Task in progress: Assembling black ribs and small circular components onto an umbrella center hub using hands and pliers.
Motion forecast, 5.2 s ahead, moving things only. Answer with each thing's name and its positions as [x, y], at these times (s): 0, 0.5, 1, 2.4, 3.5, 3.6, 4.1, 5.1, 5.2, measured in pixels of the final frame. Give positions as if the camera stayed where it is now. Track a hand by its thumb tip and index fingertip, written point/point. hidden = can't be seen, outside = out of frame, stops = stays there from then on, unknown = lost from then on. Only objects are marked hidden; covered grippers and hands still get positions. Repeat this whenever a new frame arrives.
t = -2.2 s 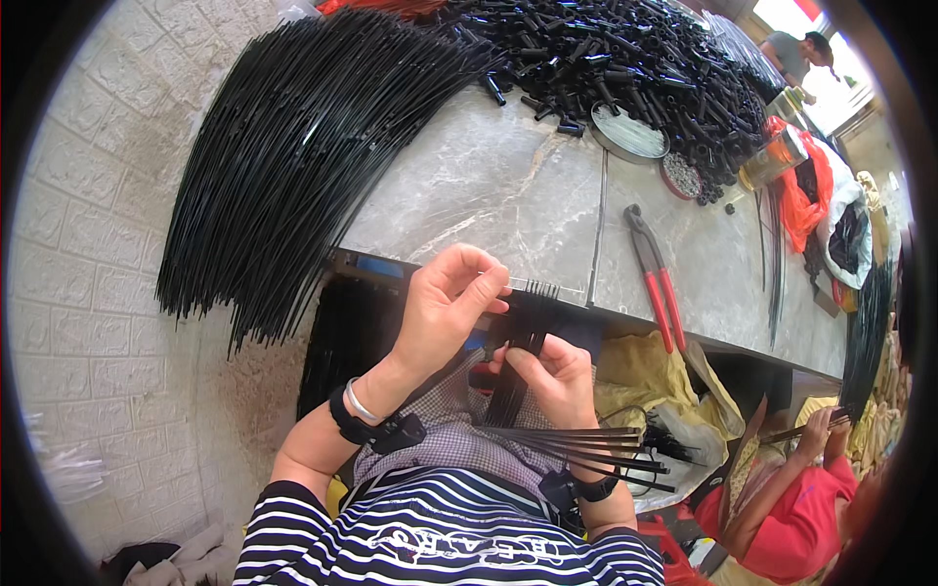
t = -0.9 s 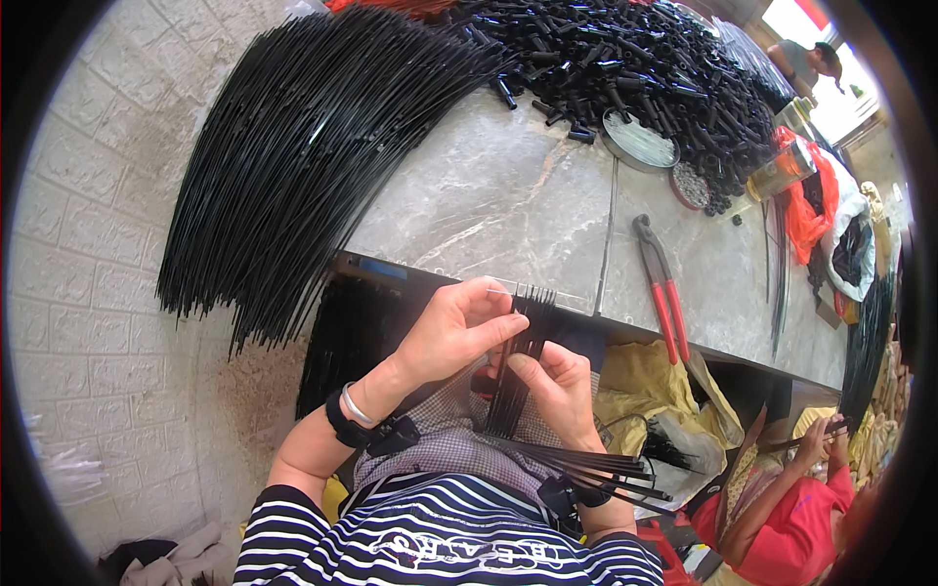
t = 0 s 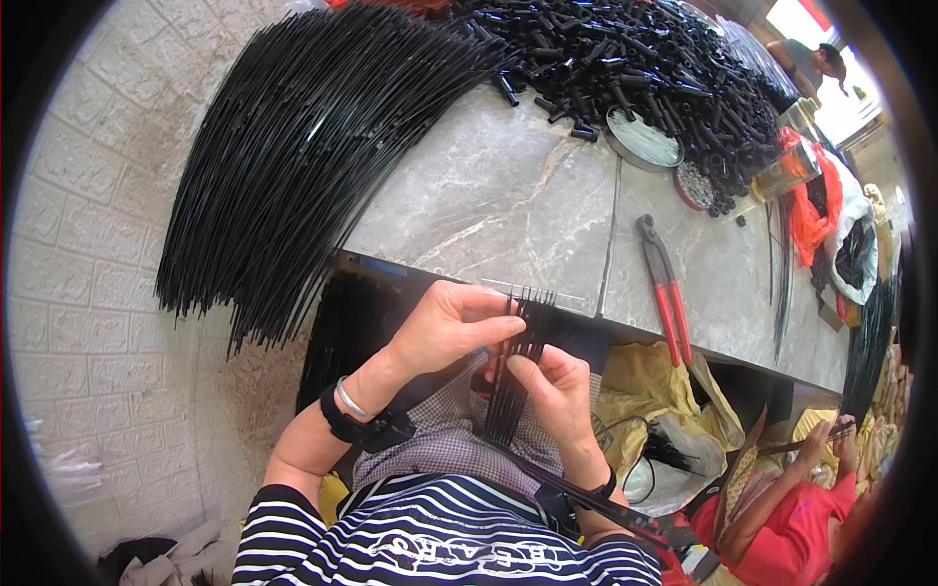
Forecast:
bundle of black umbrella ribs threaded with wire: [513, 377] [518, 382] [533, 368] [539, 376] [522, 387] stops
black plastic umbrella hub: hidden hidden hidden [521, 251] [496, 272] [497, 271] [505, 275] [512, 282] [513, 280]
left hand: [515, 325]/[525, 318] [485, 218]/[483, 224] [499, 108]/[503, 100] [517, 256]/[518, 245] [494, 275]/[516, 269] [493, 277]/[517, 269] [497, 273]/[517, 279] [509, 283]/[522, 289] [508, 281]/[521, 287]
right hand: [515, 357]/[501, 349] [523, 358]/[513, 357] [531, 358]/[521, 357] [540, 358]/[529, 358] [526, 365]/[515, 365] [526, 365]/[515, 364] [521, 366]/[509, 362] stops

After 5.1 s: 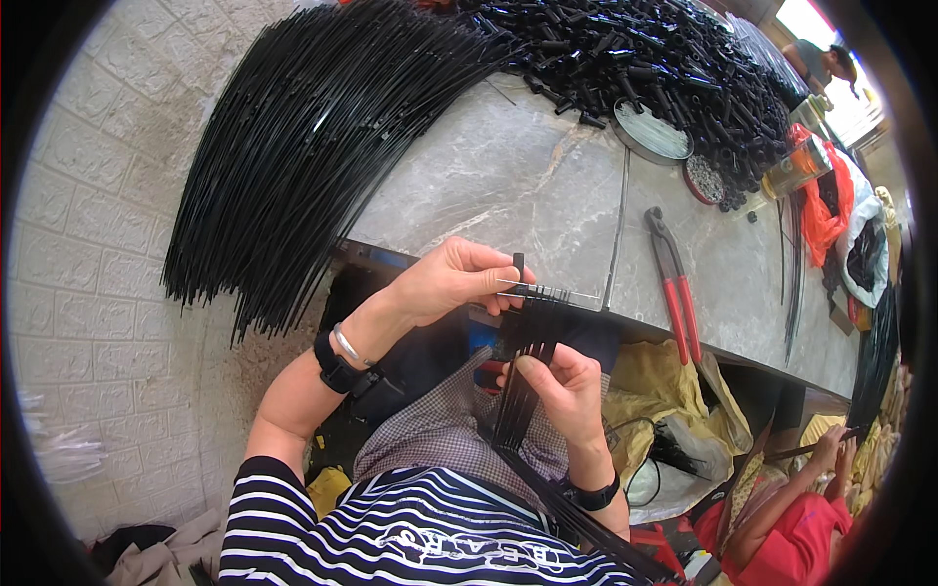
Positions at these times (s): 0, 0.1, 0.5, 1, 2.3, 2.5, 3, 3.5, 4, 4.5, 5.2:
bundle of black umbrella ribs threaded with wire: [523, 379] [523, 379] [523, 379] [520, 377] [511, 388] [512, 386] [509, 390] [508, 399] [508, 400] [567, 339] [526, 337]
black plastic umbrella hub: [517, 272] [518, 271] [520, 272] [516, 275] [504, 289] [503, 287] [506, 293] [505, 309] [511, 310] [609, 295] [567, 291]
left hand: [514, 273]/[528, 281] [513, 271]/[527, 279] [512, 275]/[527, 280] [510, 279]/[526, 285] [502, 308]/[523, 297] [502, 310]/[518, 293] [498, 315]/[515, 291] [492, 327]/[514, 308] [500, 325]/[521, 310] [581, 290]/[609, 250] [536, 274]/[556, 271]

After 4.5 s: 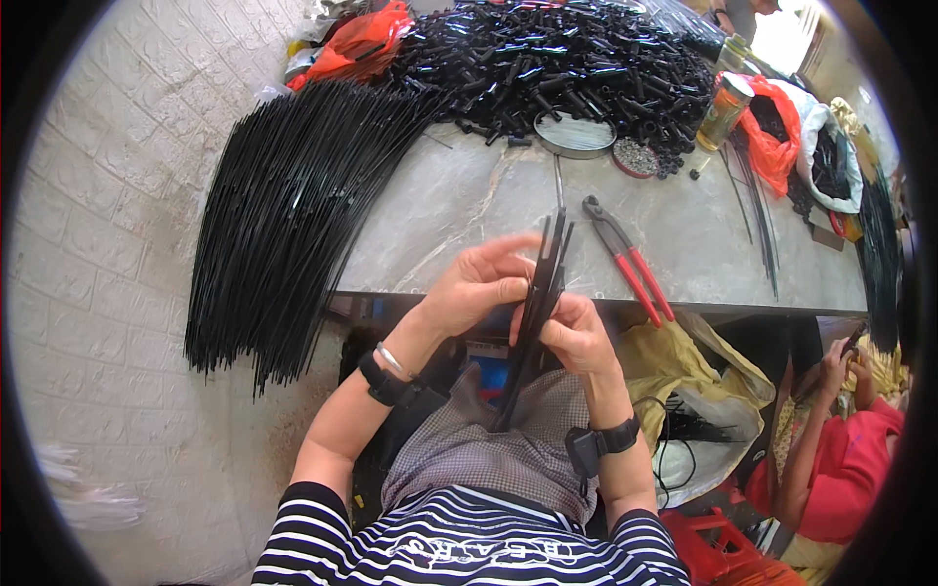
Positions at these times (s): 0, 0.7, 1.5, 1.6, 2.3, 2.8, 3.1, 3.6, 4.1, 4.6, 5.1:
bundle of black umbrella ribs threaded with wire: [531, 330] [489, 333] [476, 347] [476, 350] [479, 358] [475, 359] [471, 351] [466, 346] stops
black plastic umbrella hub: [557, 281] [511, 285] [493, 296] [495, 308] [497, 315] [498, 318] [494, 300] [489, 296] [484, 290] [491, 302] [485, 299]
left hand: [525, 282]/[546, 244] [477, 276]/[497, 271] [492, 331]/[495, 298] [493, 347]/[499, 311] [502, 355]/[510, 320] [500, 357]/[510, 327] [492, 338]/[505, 280] [485, 332]/[500, 281] [482, 326]/[491, 273] [485, 339]/[499, 287] [479, 334]/[493, 285]
right hand: [533, 329]/[528, 325] [503, 343]/[507, 340] [495, 347]/[494, 340] [496, 358]/[497, 351] [501, 359]/[502, 352] [500, 360]/[503, 346] [505, 353]/[504, 345] [496, 350]/[502, 332] [498, 344]/[503, 337] [497, 355]/[502, 350] [494, 350]/[492, 344]

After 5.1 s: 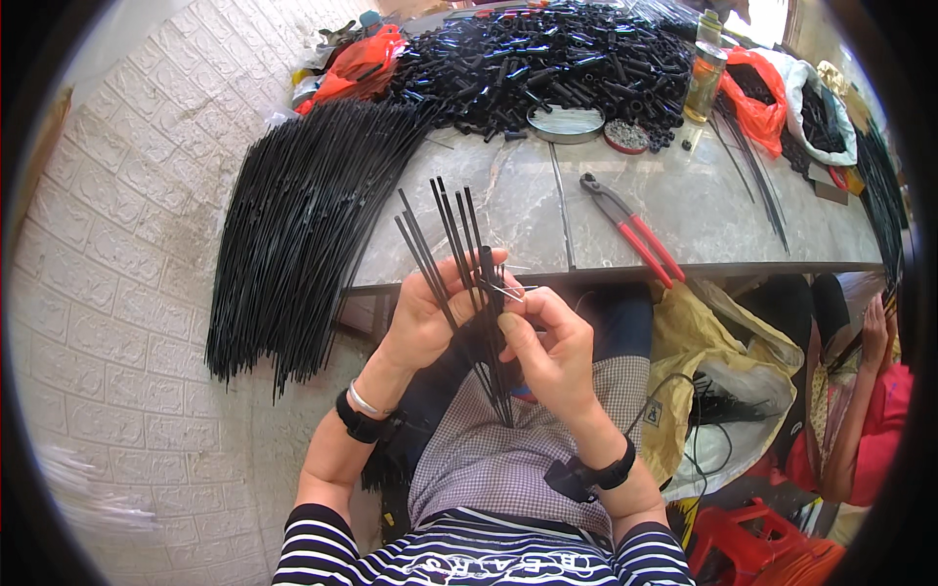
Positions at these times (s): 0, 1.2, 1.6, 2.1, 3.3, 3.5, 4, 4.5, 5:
bundle of black umbrella ribs threaded with wire: [473, 315] [467, 312] [467, 310] [466, 311] [465, 313] [460, 316] [456, 314] stops
black plastic umbrella hub: [488, 265] [477, 265] [480, 263] [477, 268] [468, 269] [463, 273] stops
left hand: [485, 298]/[496, 252] [478, 294]/[482, 250] [484, 297]/[487, 249] [479, 299]/[483, 254] [468, 297]/[474, 254] [466, 304]/[473, 258] [462, 303]/[474, 261] [461, 306]/[475, 264] [456, 303]/[452, 233]
right hand: [503, 318]/[502, 313] [500, 313]/[504, 304] [503, 309]/[507, 304] [501, 312]/[503, 301] [492, 324]/[491, 306] [489, 325]/[488, 305] [486, 327]/[489, 313] [483, 321]/[505, 311] [484, 323]/[464, 328]

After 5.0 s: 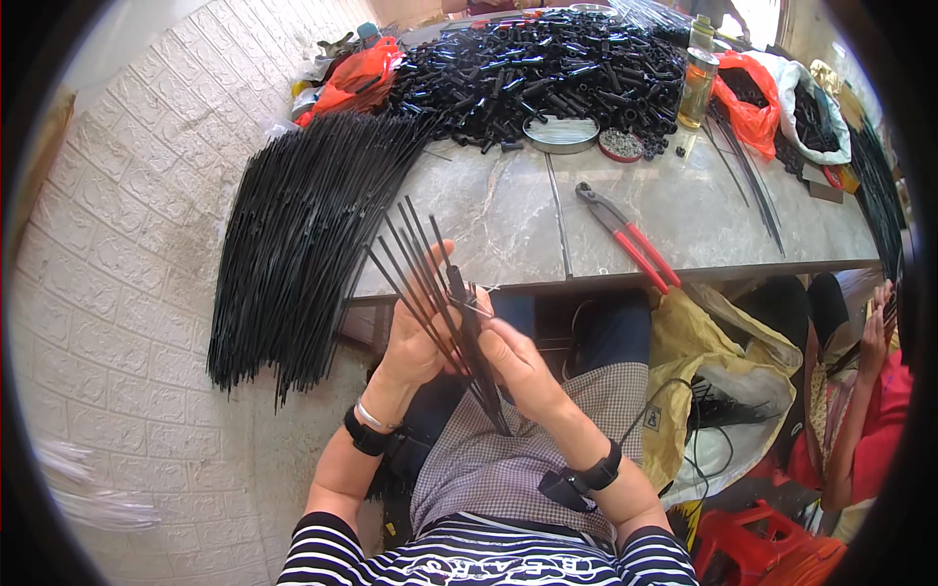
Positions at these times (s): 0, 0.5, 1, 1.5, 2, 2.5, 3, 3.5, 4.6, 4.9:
bundle of black umbrella ribs threaded with wire: [453, 322] [483, 294] [464, 308] [478, 313] [522, 286] [329, 251] [427, 226] [460, 197] [451, 249] [437, 253]
black plastic umbrella hub: [457, 284] [486, 267] [459, 273] [482, 280] [537, 297] [316, 224] [434, 202] [470, 192] [468, 257] [451, 257]
red-handled pliers: [626, 231] [626, 231] [626, 231] [626, 231] [626, 231] [623, 233] [577, 275] [585, 292] [554, 355] [541, 345]
left hand: [456, 311]/[452, 243] [441, 279]/[503, 239] [452, 294]/[499, 255] [467, 300]/[507, 255] [542, 316]/[540, 246] [273, 262]/[400, 205] [370, 183]/[485, 217] [441, 180]/[504, 186] [442, 260]/[495, 234] [428, 269]/[481, 236]
right hand: [483, 331]/[464, 337] [513, 320]/[481, 369] [503, 343]/[504, 324] [495, 332]/[522, 287] [548, 325]/[559, 312] [621, 246]/[638, 221] [592, 319]/[579, 271] [601, 314]/[591, 262] [560, 406]/[557, 369] [548, 382]/[553, 344]

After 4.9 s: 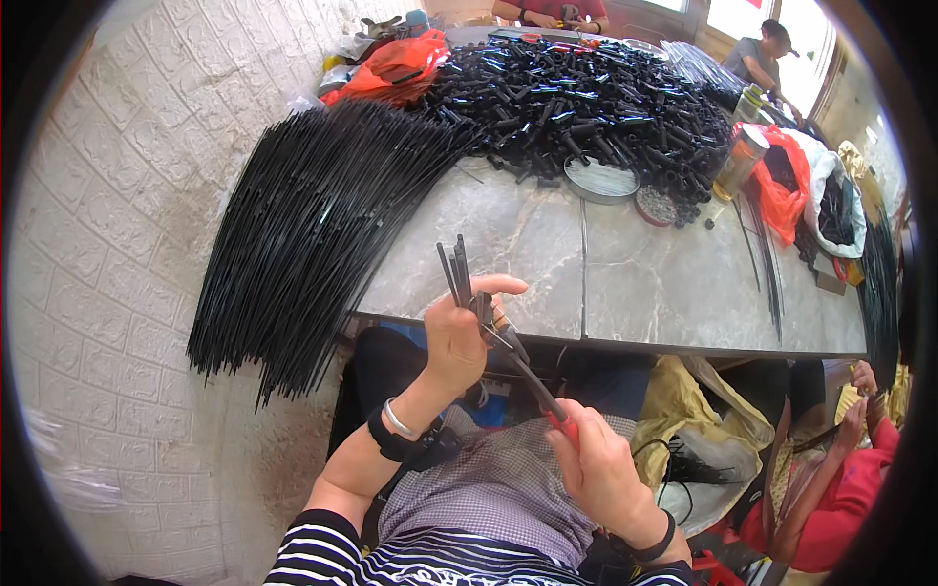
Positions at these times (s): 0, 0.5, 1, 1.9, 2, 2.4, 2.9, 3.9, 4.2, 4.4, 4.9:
bundle of black umbrella ribs threaded with wire: [467, 300] [466, 303] [452, 307] [446, 319] [439, 323] [446, 318] [456, 315] [455, 315] [468, 324] [487, 325] [462, 283]
black plastic umbrella hub: [482, 308] [480, 310] [467, 313] [465, 331] [461, 334] [466, 332] [472, 330] [470, 329] [482, 337] [496, 340] [473, 294]
red-handled pliers: [550, 406] [543, 405] [544, 398] [532, 415] [530, 419] [525, 428] [535, 411] [539, 414] [548, 424] [547, 424] [632, 318]
left hand: [463, 325]/[510, 285] [464, 327]/[503, 283] [448, 323]/[503, 296] [443, 334]/[503, 317] [438, 334]/[500, 319] [405, 327]/[508, 340] [433, 335]/[502, 332] [434, 329]/[503, 326] [460, 343]/[507, 338] [477, 350]/[511, 344] [434, 282]/[513, 301]
right hand: [548, 440]/[561, 406] [532, 447]/[553, 401] [544, 436]/[548, 397] [522, 456]/[545, 422] [529, 460]/[545, 419] [557, 478]/[505, 451] [544, 446]/[545, 395] [551, 441]/[544, 442] [568, 442]/[555, 460] [553, 450]/[550, 458] [638, 352]/[653, 316]

